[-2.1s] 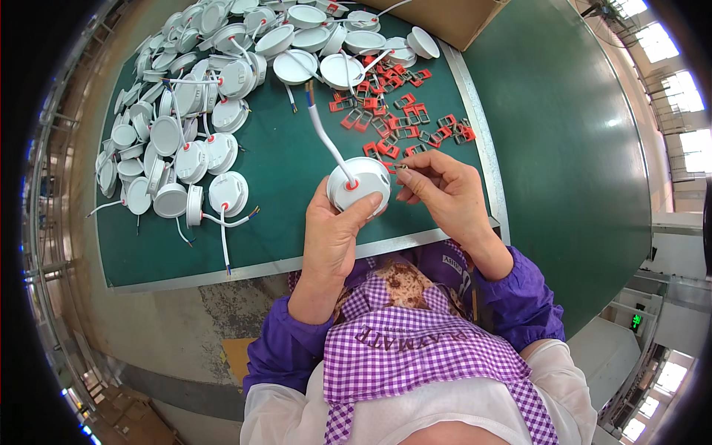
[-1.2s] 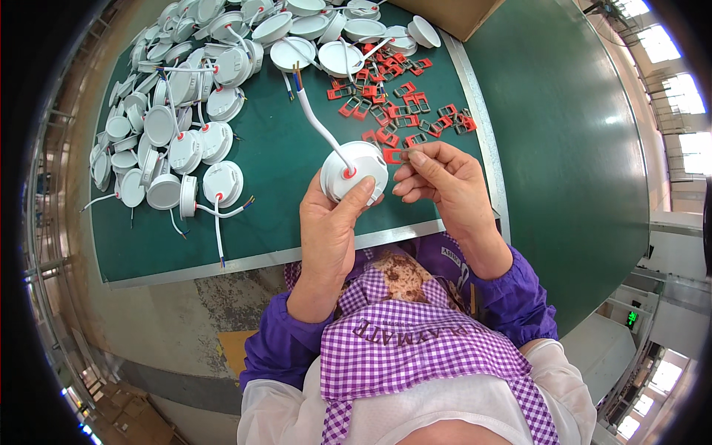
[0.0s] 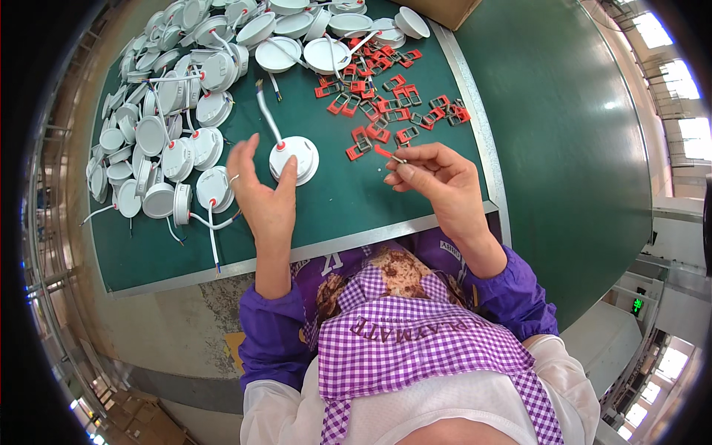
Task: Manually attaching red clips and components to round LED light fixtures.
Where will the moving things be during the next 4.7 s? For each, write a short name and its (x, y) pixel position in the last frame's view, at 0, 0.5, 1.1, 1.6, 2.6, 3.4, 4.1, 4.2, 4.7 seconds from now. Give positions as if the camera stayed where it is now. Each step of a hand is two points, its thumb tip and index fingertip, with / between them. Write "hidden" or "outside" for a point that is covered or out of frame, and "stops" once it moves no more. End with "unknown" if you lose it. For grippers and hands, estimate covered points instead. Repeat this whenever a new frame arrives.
red-sleeved metal spring clip: (388, 155) (369, 182) (373, 191) (376, 202) stops
left hand: (292, 159)/(262, 139) (360, 181)/(362, 172) (362, 195)/(369, 179) (365, 203)/(370, 196) stops
right hand: (405, 168)/(399, 152) (387, 198)/(383, 178) (385, 189)/(386, 201) (387, 198)/(391, 205) (385, 203)/(392, 208) stops

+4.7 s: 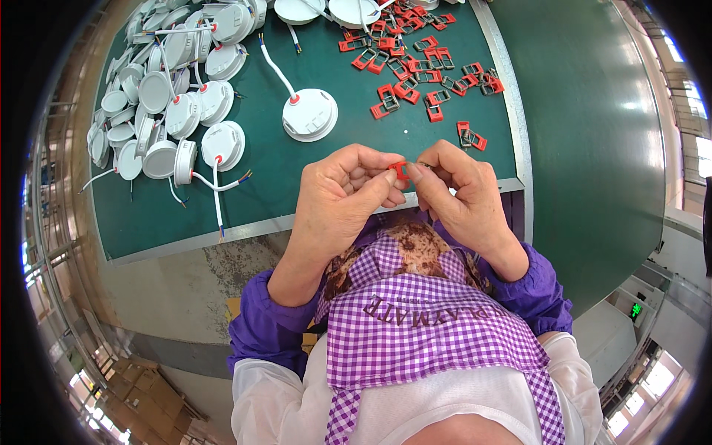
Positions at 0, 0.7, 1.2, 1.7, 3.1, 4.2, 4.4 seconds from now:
red-sleeved metal spring clip: (400, 170) (401, 170) (401, 171) (399, 177) (398, 175) (399, 186) (399, 186)
left hand: (390, 171)/(398, 160) (388, 171)/(395, 158) (387, 173)/(396, 161) (386, 177)/(396, 167) (391, 181)/(396, 158) (384, 185)/(393, 179) (383, 184)/(393, 176)
right hand: (413, 170)/(420, 179) (415, 171)/(422, 178) (412, 170)/(419, 181) (410, 176)/(421, 185) (414, 169)/(413, 192) (408, 192)/(413, 198) (408, 190)/(413, 198)

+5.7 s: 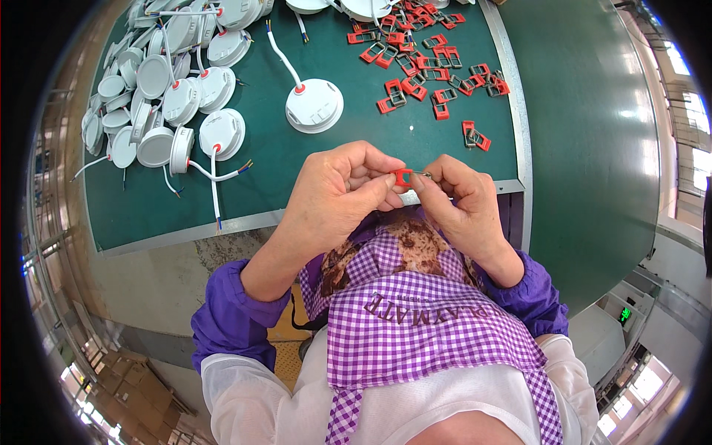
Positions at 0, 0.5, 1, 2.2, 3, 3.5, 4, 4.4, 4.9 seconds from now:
red-sleeved metal spring clip: (406, 178) (404, 179) (403, 177) (407, 162) (404, 167) stops
right hand: (412, 183)/(425, 193) (412, 182)/(424, 192) (411, 181)/(424, 193) (415, 171)/(414, 182) (409, 175)/(414, 187) unknown

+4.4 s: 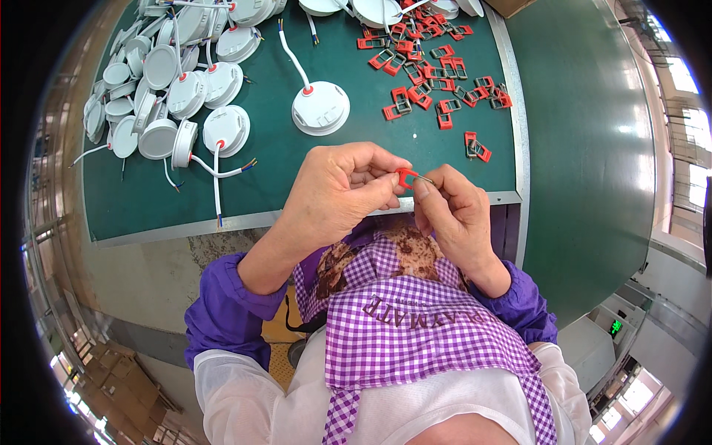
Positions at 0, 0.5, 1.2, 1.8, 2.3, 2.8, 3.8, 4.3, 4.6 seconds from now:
red-sleeved metal spring clip: (409, 178) (410, 178) (412, 186) (406, 188) (408, 188) (409, 192) (413, 186) (410, 213) (402, 195)
left hand: (394, 178)/(406, 168) (395, 179)/(405, 170) (397, 183)/(404, 179) (394, 186)/(400, 181) (397, 186)/(403, 181) (397, 188)/(404, 183) (401, 190)/(406, 183) (414, 224)/(395, 200) (405, 237)/(386, 217)
right hand: (418, 184)/(418, 197) (418, 184)/(418, 199) (422, 186)/(423, 203) (421, 186)/(421, 204) (425, 181)/(422, 200) (422, 187)/(423, 208) (425, 184)/(427, 202) (420, 195)/(422, 217) (420, 211)/(425, 234)

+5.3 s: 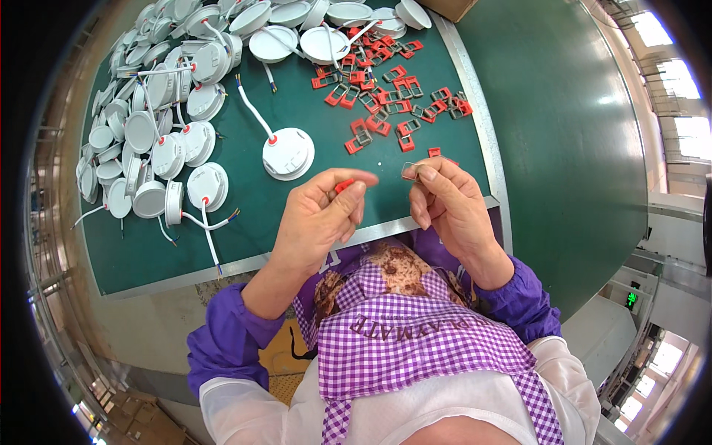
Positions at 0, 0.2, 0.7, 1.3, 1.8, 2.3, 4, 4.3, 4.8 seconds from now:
red-sleeved metal spring clip: (346, 186) (356, 184) (366, 196) (375, 200) (378, 208) (377, 198) (392, 201) stops
left hand: (358, 183)/(374, 179) (349, 171)/(372, 168) (358, 176)/(374, 167) (361, 183)/(377, 190) (362, 188)/(378, 199) (361, 181)/(377, 187) (378, 184)/(387, 191) stops
right hand: (431, 166)/(415, 182) (417, 173)/(399, 180) (411, 177)/(393, 179) (411, 181)/(404, 186) (396, 202)/(393, 197) (402, 196)/(394, 196) (409, 196)/(409, 201) (406, 196)/(409, 201) (411, 192)/(410, 199)

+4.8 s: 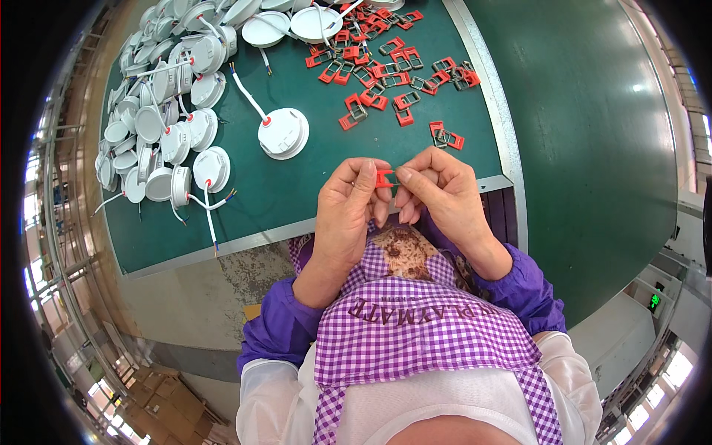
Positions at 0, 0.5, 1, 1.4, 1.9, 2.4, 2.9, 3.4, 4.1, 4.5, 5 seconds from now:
round white LED downlight with cable: (284, 133) (284, 133) (284, 133) (284, 133) (282, 135) (348, 162) (345, 160) (349, 171) (357, 180) (322, 173) (331, 166)
red-sleeved metal spring clip: (386, 178) (391, 175) (384, 175) (384, 175) (391, 164) (389, 137) (374, 146) (380, 148) (387, 163) (357, 172) hidden
left hand: (366, 162)/(386, 166) (371, 161)/(388, 171) (363, 155)/(375, 166) (328, 144)/(323, 134) (313, 137)/(263, 120) (338, 152)/(324, 130) (355, 164)/(329, 148) (363, 184)/(339, 160) (367, 195)/(348, 165) (324, 185)/(305, 157) (341, 188)/(323, 158)
right hand: (404, 169)/(405, 177) (407, 163)/(405, 174) (402, 166)/(395, 161) (397, 180)/(397, 173) (409, 159)/(403, 162) (407, 139)/(402, 135) (388, 165)/(386, 151) (392, 167)/(392, 148) (387, 175)/(386, 155) (451, 144)/(454, 131) (465, 143)/(467, 134)

